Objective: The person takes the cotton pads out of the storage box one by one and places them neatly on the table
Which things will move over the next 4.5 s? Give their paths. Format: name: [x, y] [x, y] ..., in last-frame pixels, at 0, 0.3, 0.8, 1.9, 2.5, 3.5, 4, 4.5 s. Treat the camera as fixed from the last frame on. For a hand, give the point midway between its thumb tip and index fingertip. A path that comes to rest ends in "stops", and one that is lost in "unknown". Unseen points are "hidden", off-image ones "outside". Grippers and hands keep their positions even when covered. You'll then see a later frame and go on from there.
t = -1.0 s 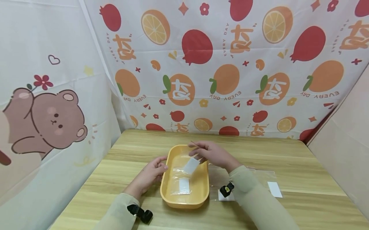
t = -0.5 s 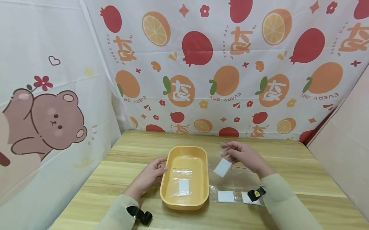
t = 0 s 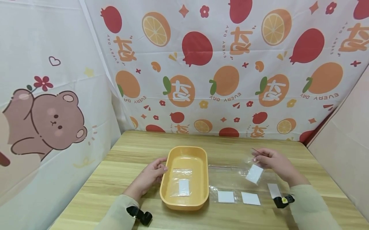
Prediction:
clear zip bag with white cotton pad: [253, 171] [270, 174] [292, 185] [295, 189] stops
right hand: [245, 157] [263, 162] [278, 171] [276, 176] [274, 172] [226, 158] [202, 158] [179, 165]

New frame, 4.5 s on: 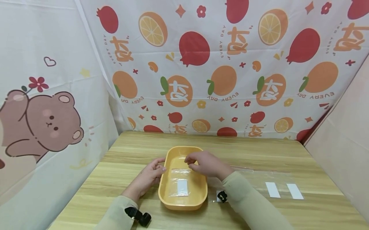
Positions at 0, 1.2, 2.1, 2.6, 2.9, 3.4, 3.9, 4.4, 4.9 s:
clear zip bag with white cotton pad: [181, 183] [179, 188] [177, 182] [185, 169] [207, 164] [276, 174] [310, 189] [319, 192] [313, 189]
right hand: [178, 165] [171, 177] [165, 173] [175, 157] [200, 150] [263, 157] [295, 173] [301, 177] [294, 175]

